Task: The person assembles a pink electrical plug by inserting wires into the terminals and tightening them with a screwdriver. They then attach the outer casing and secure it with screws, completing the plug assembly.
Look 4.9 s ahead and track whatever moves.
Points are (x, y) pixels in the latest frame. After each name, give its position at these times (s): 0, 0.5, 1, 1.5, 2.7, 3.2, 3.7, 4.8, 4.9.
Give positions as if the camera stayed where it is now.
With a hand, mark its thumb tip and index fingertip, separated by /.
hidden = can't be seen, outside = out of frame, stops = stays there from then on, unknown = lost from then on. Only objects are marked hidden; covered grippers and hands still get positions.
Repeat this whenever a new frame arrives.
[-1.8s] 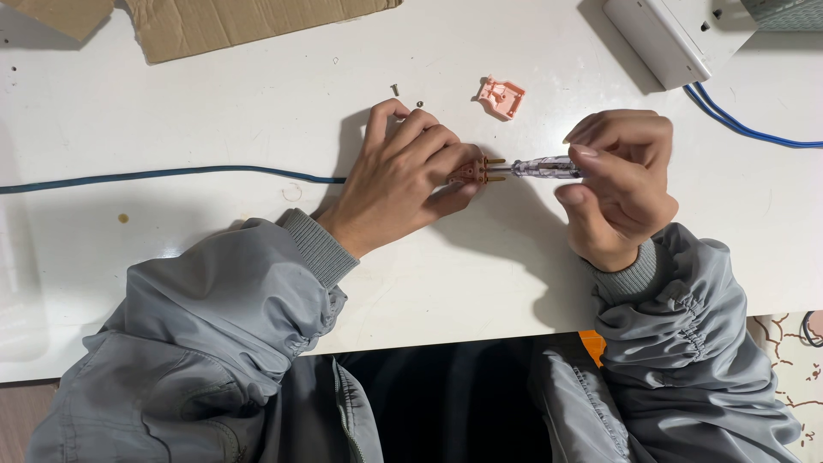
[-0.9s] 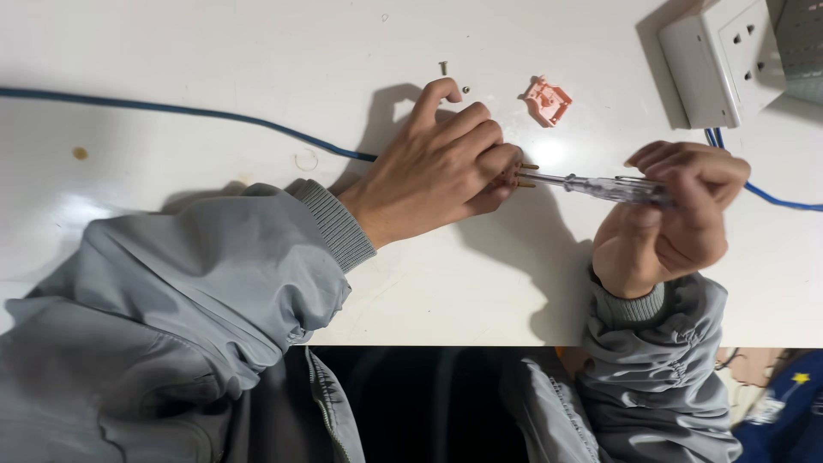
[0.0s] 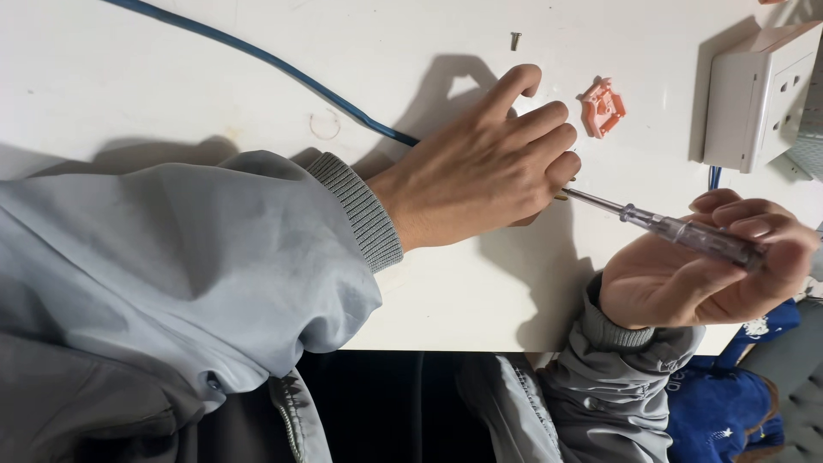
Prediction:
right hand: (738, 262)/(791, 238) (709, 281)/(751, 259) (737, 263)/(757, 256) (733, 272)/(751, 258) (735, 262)/(784, 242) (725, 277)/(761, 266) (732, 262)/(803, 245) (725, 281)/(754, 259) (731, 261)/(775, 244)

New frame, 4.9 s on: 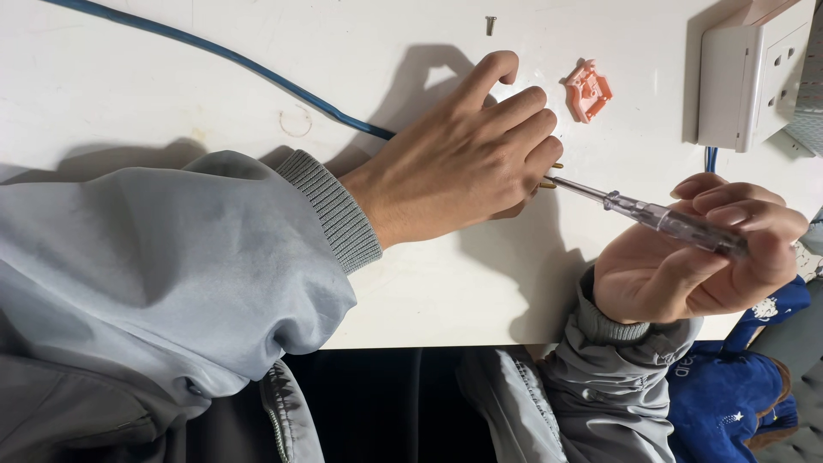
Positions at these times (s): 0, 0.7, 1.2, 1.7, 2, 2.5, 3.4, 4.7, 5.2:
clear-handled tester screwdriver: (649, 215) (661, 211) (647, 160) (630, 163) (628, 163) (680, 132) (660, 200) (658, 200) (650, 209)
pink plug body with brass pins: (544, 176) (544, 177) (541, 174) (533, 184) (536, 177) (538, 175) (533, 179) (524, 176) (526, 177)
dark blue cable with stripped ends: (244, 62) (244, 62) (236, 59) (232, 59) (226, 55) (210, 47) (201, 44) stops
left hand: (540, 153)/(516, 152) (548, 152)/(506, 159) (542, 137)/(526, 142) (541, 174)/(589, 117) (520, 189)/(577, 124) (532, 180)/(565, 137) (538, 199)/(523, 155) (481, 168)/(513, 159) (477, 178)/(498, 161)
right hand: (721, 246)/(764, 226) (750, 248)/outside (558, 169)/(576, 142) (537, 184)/(561, 158) (539, 183)/(565, 153) (589, 159)/(612, 123) (701, 221)/(704, 195) (693, 233)/(714, 197) (674, 239)/(717, 201)

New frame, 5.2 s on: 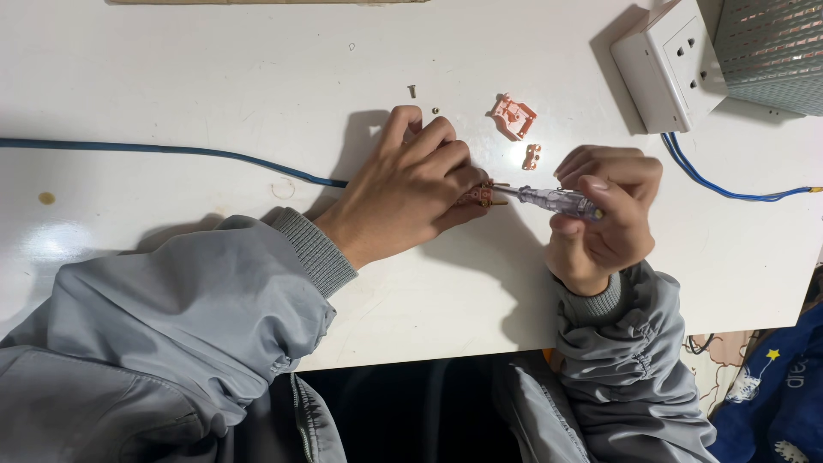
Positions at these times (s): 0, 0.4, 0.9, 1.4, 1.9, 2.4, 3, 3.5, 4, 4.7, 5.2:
clear-handled tester screwdriver: (543, 197) (546, 196) (550, 193) (550, 193) (555, 194) (556, 193) (554, 196) (550, 194) (552, 194) (580, 200) (553, 209)
left hand: (442, 203)/(451, 186) (493, 208)/(458, 182) (434, 190)/(464, 178) (459, 185)/(468, 174) (480, 228)/(452, 196) (481, 209)/(466, 181) (481, 211)/(471, 190) (482, 210)/(474, 189) (483, 212)/(464, 194) (482, 207)/(461, 192) (466, 197)/(454, 195)
right hand: (570, 216)/(586, 180) (585, 215)/(613, 179) (595, 217)/(611, 178) (590, 208)/(616, 178) (588, 218)/(600, 185) (588, 205)/(617, 169) (587, 209)/(607, 171) (598, 213)/(607, 174) (581, 207)/(614, 169) (613, 209)/(648, 183) (580, 225)/(612, 196)

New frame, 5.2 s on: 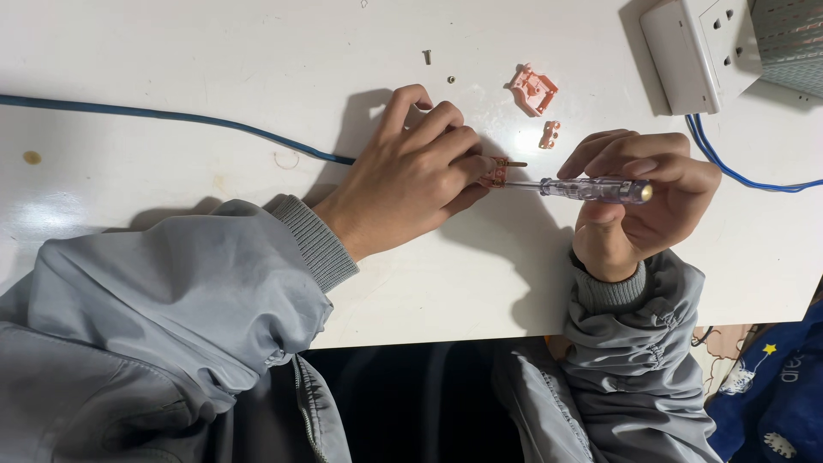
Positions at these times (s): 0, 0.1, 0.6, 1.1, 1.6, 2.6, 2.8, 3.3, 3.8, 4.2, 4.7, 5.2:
left hand: (478, 175)/(465, 172) (466, 170)/(464, 171) (469, 171)/(465, 171) (474, 170)/(478, 173) (476, 177)/(471, 168) (476, 177)/(467, 168) (484, 174)/(470, 169) (492, 174)/(479, 165) (488, 181)/(475, 169) (495, 180)/(464, 170) stops
right hand: (604, 204)/(640, 175) (605, 203)/(642, 174) (606, 203)/(638, 176) (607, 204)/(622, 183) (622, 201)/(628, 180) (619, 219)/(626, 183) (626, 224)/(619, 188) (634, 211)/(636, 177) (624, 221)/(621, 181) (616, 215)/(623, 182) (611, 220)/(622, 182) (610, 229)/(615, 188)

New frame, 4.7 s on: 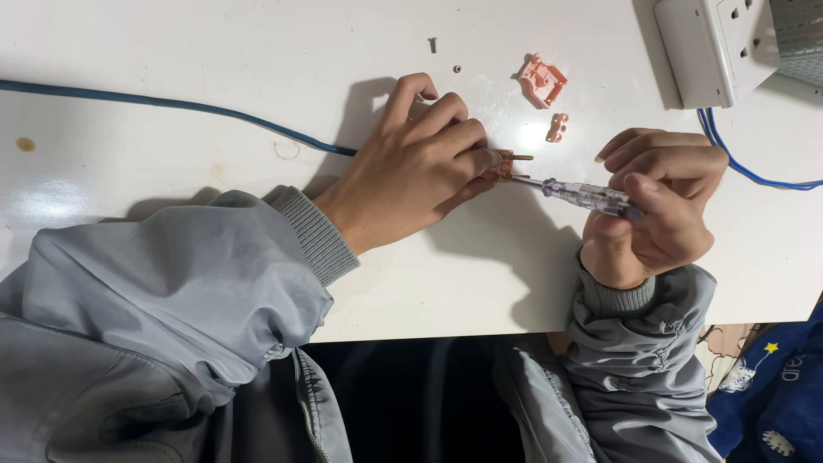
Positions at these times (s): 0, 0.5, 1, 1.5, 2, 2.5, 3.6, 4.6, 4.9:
clear-handled tester screwdriver: (576, 193) (576, 195) (580, 194) (578, 194) (583, 186) (577, 194) (688, 56) (621, 64) (621, 64)
dark blue cable with stripped ends: (221, 111) (222, 111) (220, 111) (220, 111) (220, 111) (221, 110) (219, 109) (204, 104) (221, 102)
left hand: (500, 173)/(462, 166) (505, 172)/(465, 167) (506, 174)/(473, 162) (506, 171)/(467, 166) (467, 156)/(479, 153) (514, 174)/(489, 149) (487, 170)/(518, 125) (469, 174)/(451, 144) (475, 155)/(454, 153)
right hand: (622, 218)/(635, 179) (620, 227)/(627, 185) (639, 224)/(637, 178) (626, 221)/(633, 184) (639, 194)/(661, 157) (619, 216)/(624, 183) (724, 85)/(729, 96) (501, 202)/(519, 126) (501, 184)/(518, 134)

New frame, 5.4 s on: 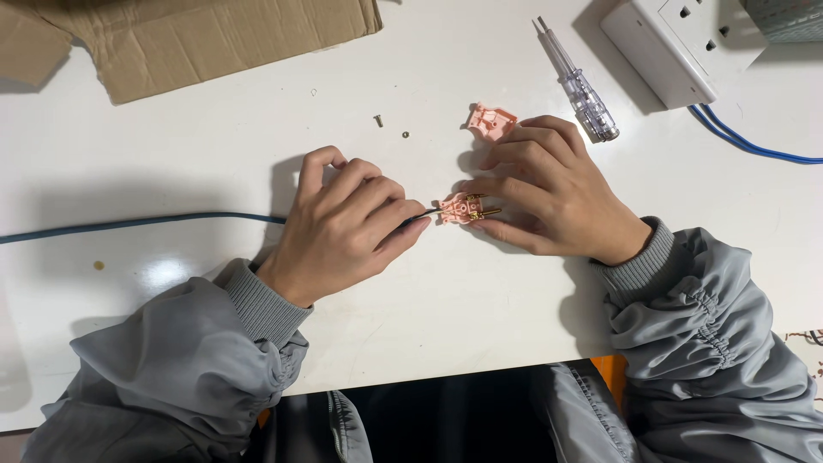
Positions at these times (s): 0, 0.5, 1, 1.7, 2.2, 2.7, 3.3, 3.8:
pink plug body with brass pins: (460, 208) (462, 207) (464, 212) (470, 207) (474, 211) (471, 221) stops
dark blue cable with stripped ends: (212, 215) (206, 217) (190, 224) (186, 227) (179, 239) (145, 255) (77, 245) (78, 192)
left hand: (432, 207)/(409, 214) (425, 204)/(404, 217) (425, 201)/(396, 221) (421, 204)/(404, 222) (420, 207)/(401, 230) (409, 213)/(412, 223) (356, 147)/(344, 131) (339, 79)/(325, 65)
right hand: (473, 223)/(473, 184) (477, 221)/(477, 184) (472, 232)/(475, 194) (481, 224)/(481, 187) (473, 242)/(474, 183) (468, 223)/(465, 213) (482, 209)/(485, 192) (553, 156)/(545, 140)

